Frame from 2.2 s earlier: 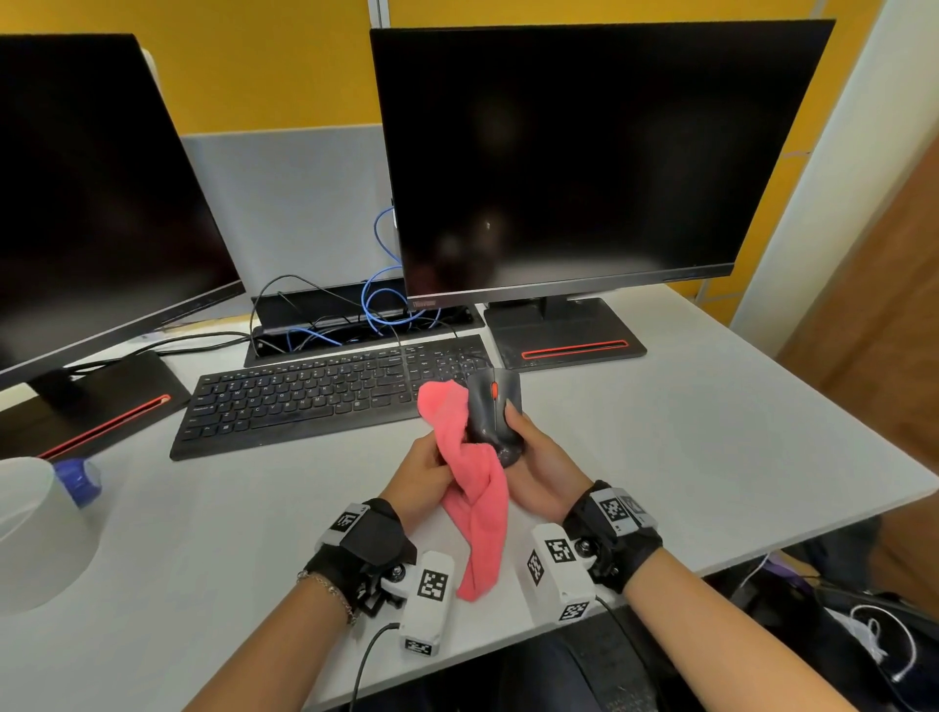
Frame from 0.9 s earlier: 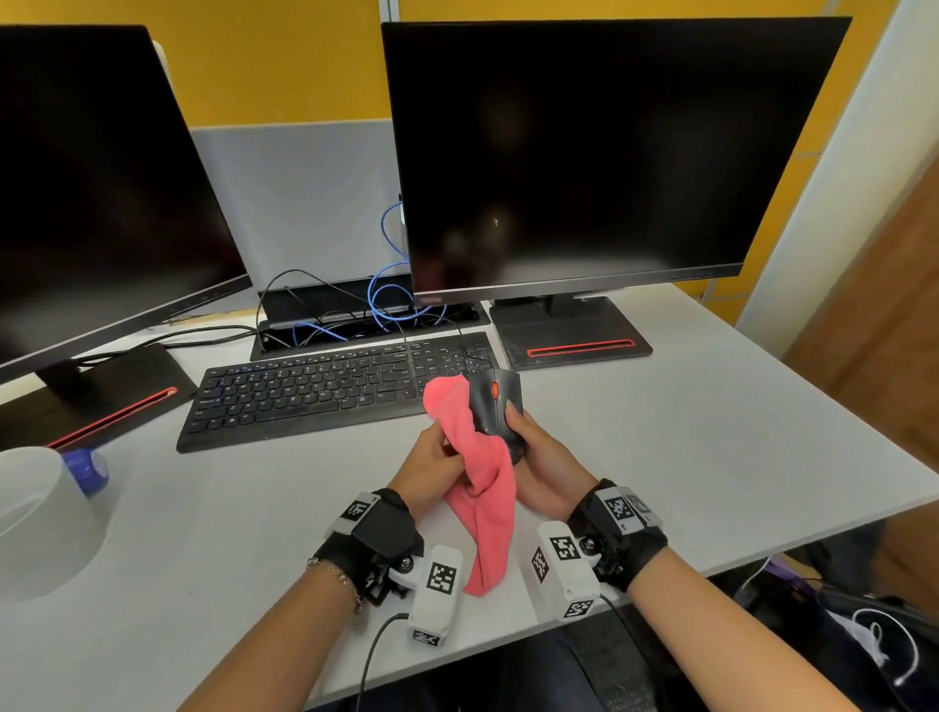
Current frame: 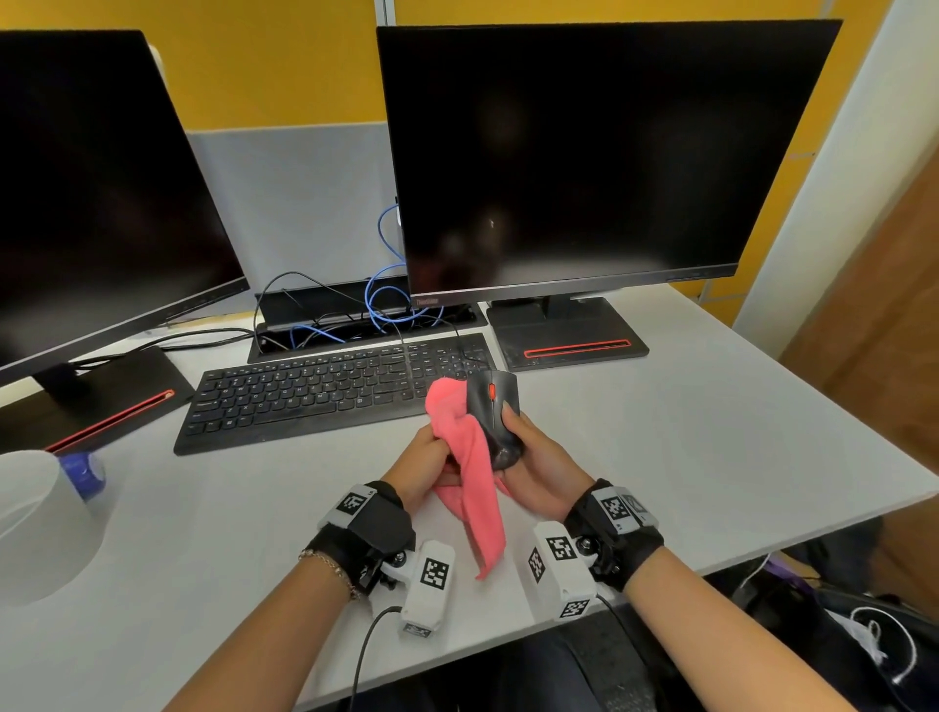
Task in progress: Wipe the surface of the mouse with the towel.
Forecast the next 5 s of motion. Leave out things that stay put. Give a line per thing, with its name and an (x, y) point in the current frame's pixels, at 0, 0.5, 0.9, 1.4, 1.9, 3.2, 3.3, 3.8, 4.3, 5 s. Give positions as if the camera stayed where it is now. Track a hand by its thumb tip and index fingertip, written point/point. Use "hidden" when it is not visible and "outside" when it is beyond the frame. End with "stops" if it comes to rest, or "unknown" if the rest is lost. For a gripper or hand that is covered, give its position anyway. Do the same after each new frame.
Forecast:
left hand: (469, 433)/(482, 434) (471, 456)/(485, 430) (472, 463)/(489, 431) (465, 441)/(484, 438) (469, 436)/(488, 440) (463, 455)/(477, 445) (468, 455)/(482, 440) (475, 446)/(473, 435) (483, 437)/(480, 425) (478, 434)/(482, 445)
right hand: (501, 406)/(476, 398) (495, 404)/(475, 399) (500, 408)/(475, 401) (505, 403)/(474, 402) (502, 406)/(473, 397) (496, 401)/(468, 403) (496, 402)/(469, 407) (496, 406)/(467, 416) (492, 405)/(469, 406) (493, 408)/(472, 409)

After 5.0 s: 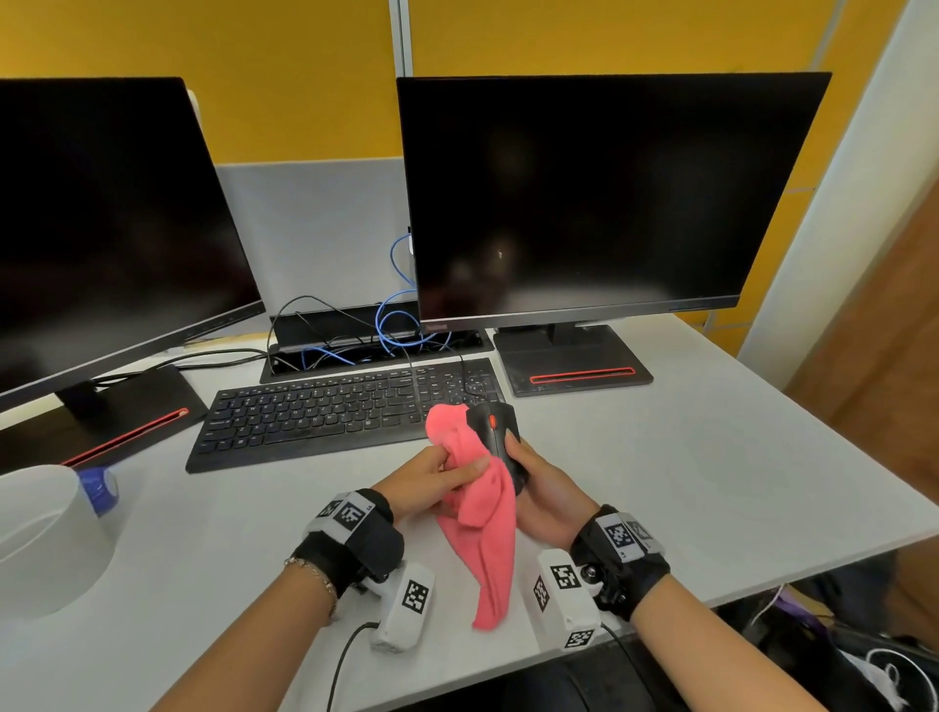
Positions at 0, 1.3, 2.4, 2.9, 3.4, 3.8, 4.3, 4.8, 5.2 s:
black computer mouse: (499, 440) (488, 436) (459, 436) (444, 423) (446, 453) (448, 468) (447, 474) (456, 476) (462, 461)
pink towel: (478, 504) (456, 491) (495, 495) (506, 507) (508, 534) (513, 539) (511, 544) (523, 541) (542, 538)
left hand: (483, 458)/(487, 469) (427, 411)/(445, 404) (424, 387)/(491, 409) (399, 386)/(467, 400) (405, 418)/(469, 431) (416, 435)/(465, 443) (419, 436)/(469, 444) (428, 436)/(472, 448) (427, 427)/(479, 437)
right hand: (498, 433)/(477, 433) (505, 426)/(471, 438) (526, 383)/(485, 391) (502, 405)/(507, 422) (468, 441)/(468, 443) (465, 459)/(460, 452) (456, 461)/(457, 460) (469, 445)/(473, 451) (499, 437)/(500, 441)

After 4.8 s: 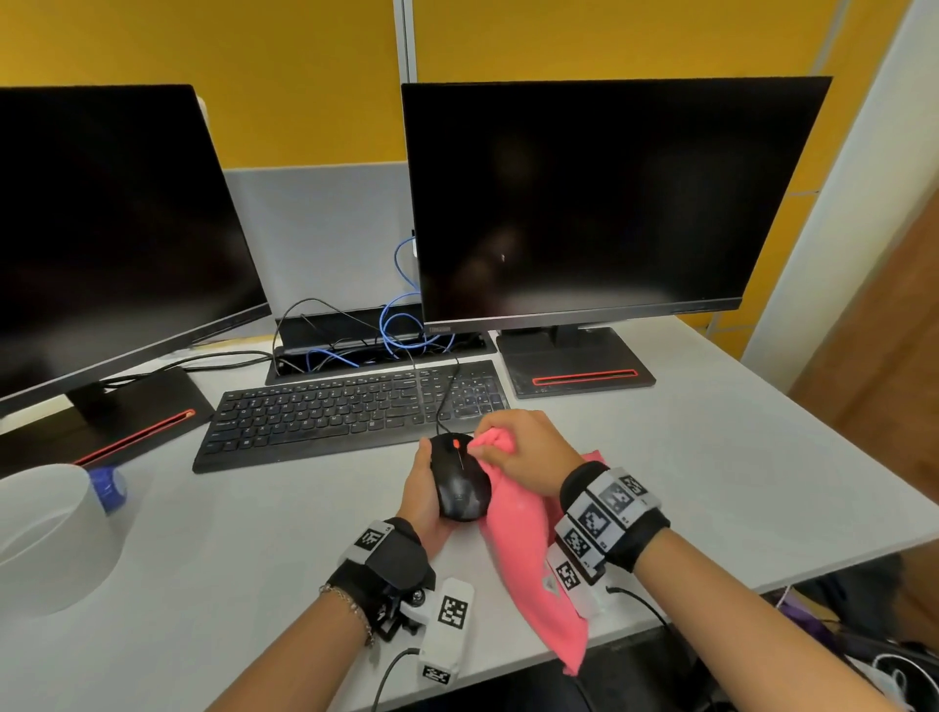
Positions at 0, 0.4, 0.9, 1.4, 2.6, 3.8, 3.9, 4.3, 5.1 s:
black computer mouse: (459, 476) (465, 461) (458, 448) (459, 434) (455, 432) (462, 438) stops
pink towel: (525, 540) (544, 537) (534, 544) (539, 528) (541, 533) (539, 523) (536, 519) (538, 530) (526, 516)
left hand: (432, 436)/(475, 448) (431, 427)/(483, 438) (423, 418)/(471, 425) (424, 402)/(472, 412) (421, 401)/(475, 410) (425, 393)/(478, 410) stops
right hand: (473, 446)/(477, 451) (502, 437)/(503, 441) (488, 444)/(488, 447) (495, 426)/(492, 426) (488, 431)/(494, 437) (481, 419)/(483, 426) (473, 425)/(475, 429) (470, 437)/(473, 439) (463, 433)/(464, 432)

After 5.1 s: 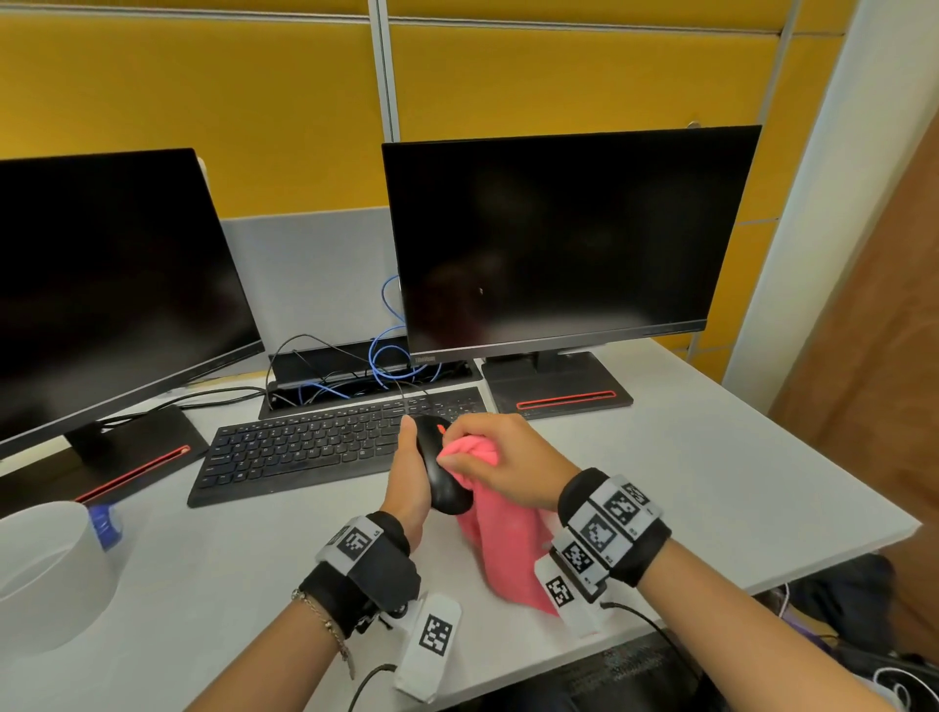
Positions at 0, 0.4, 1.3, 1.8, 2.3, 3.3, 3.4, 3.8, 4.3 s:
black computer mouse: (440, 465) (447, 474) (439, 470) (444, 472) (422, 464) stops
pink towel: (506, 531) (513, 537) (509, 534) (507, 533) (502, 534) (494, 543) (493, 548) (500, 550) (492, 546)
left hand: (410, 418)/(459, 439) (418, 424)/(470, 456) (414, 422)/(466, 455) (416, 421)/(467, 449) (376, 419)/(430, 439) (387, 433)/(419, 444) (384, 434)/(417, 444) (383, 432)/(420, 442) (389, 427)/(430, 441)
right hand: (445, 455)/(446, 455) (448, 449)/(448, 453) (441, 451)/(443, 453) (442, 452)/(443, 453) (463, 435)/(471, 444) (447, 469)/(446, 468) (447, 474)/(447, 472) (446, 471)/(448, 471) (436, 461)/(438, 461)

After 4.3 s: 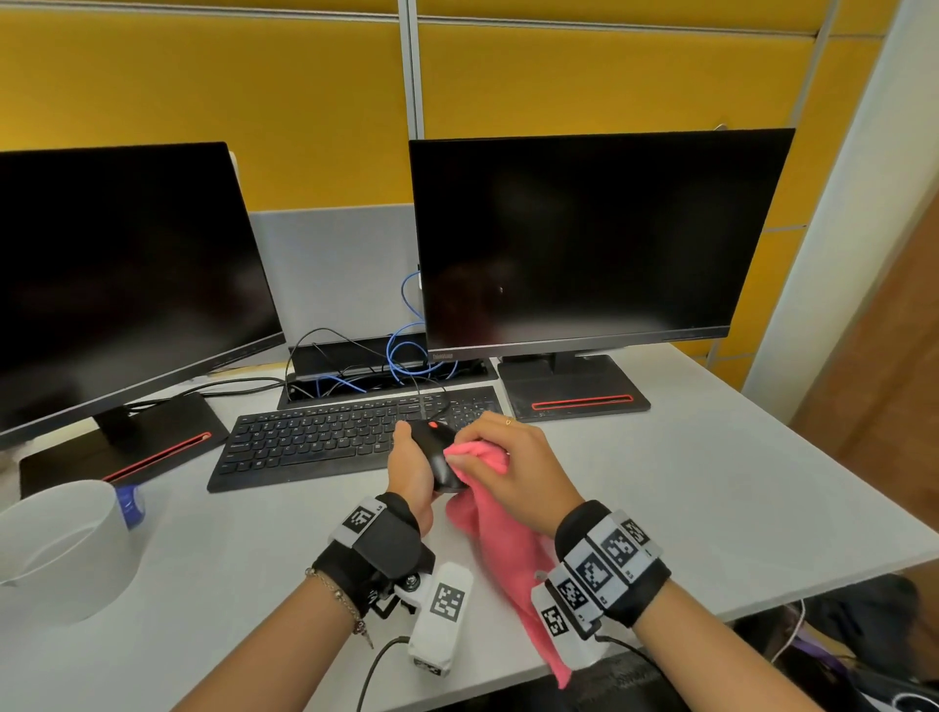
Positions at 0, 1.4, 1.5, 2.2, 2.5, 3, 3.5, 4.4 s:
black computer mouse: (434, 455) (439, 447) (441, 446) (447, 450) (455, 456) (461, 465) (458, 459) (455, 448)
pink towel: (506, 543) (513, 527) (507, 534) (510, 539) (511, 539) (513, 537) (501, 532) (493, 527)
left hand: (406, 421)/(446, 437) (401, 402)/(443, 414) (403, 402)/(455, 417) (417, 397)/(466, 414) (431, 401)/(479, 422) (434, 406)/(481, 429) (434, 403)/(477, 424) (429, 396)/(473, 404)
right hand: (452, 456)/(455, 457) (495, 436)/(496, 446) (480, 449)/(480, 454) (465, 444)/(464, 442) (468, 433)/(468, 433) (475, 426)/(472, 424) (474, 419)/(465, 418) (476, 416)/(464, 418)

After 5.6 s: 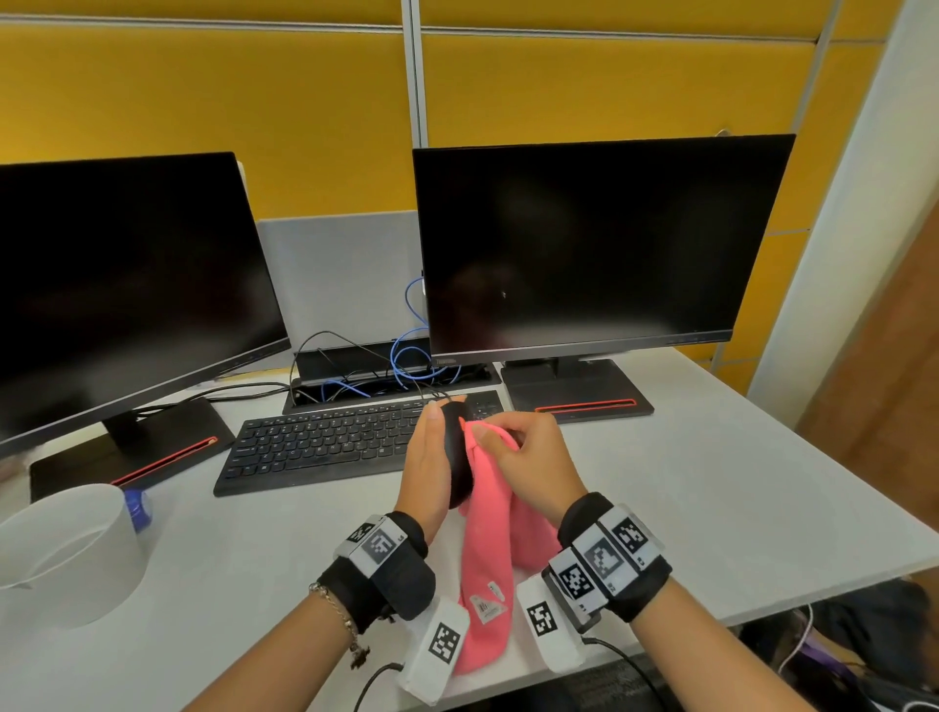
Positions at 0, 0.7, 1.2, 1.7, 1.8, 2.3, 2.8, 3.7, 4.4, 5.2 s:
black computer mouse: (456, 455) (461, 455) (460, 451) (458, 461) (459, 462) (456, 470) (458, 470) (447, 466) (433, 480) (447, 474)
left hand: (437, 400)/(474, 411) (439, 400)/(478, 409) (430, 396)/(476, 407) (424, 412)/(476, 426) (426, 412)/(475, 427) (434, 425)/(476, 437) (435, 425)/(479, 434) (420, 426)/(459, 431) (417, 442)/(457, 447) (424, 419)/(460, 438)
right hand: (479, 425)/(467, 429) (484, 410)/(470, 411) (496, 416)/(483, 418) (493, 426)/(492, 427) (500, 419)/(500, 421) (480, 432)/(478, 430) (474, 421)/(470, 417) (469, 444)/(460, 439) (455, 493)/(454, 489) (477, 437)/(481, 445)

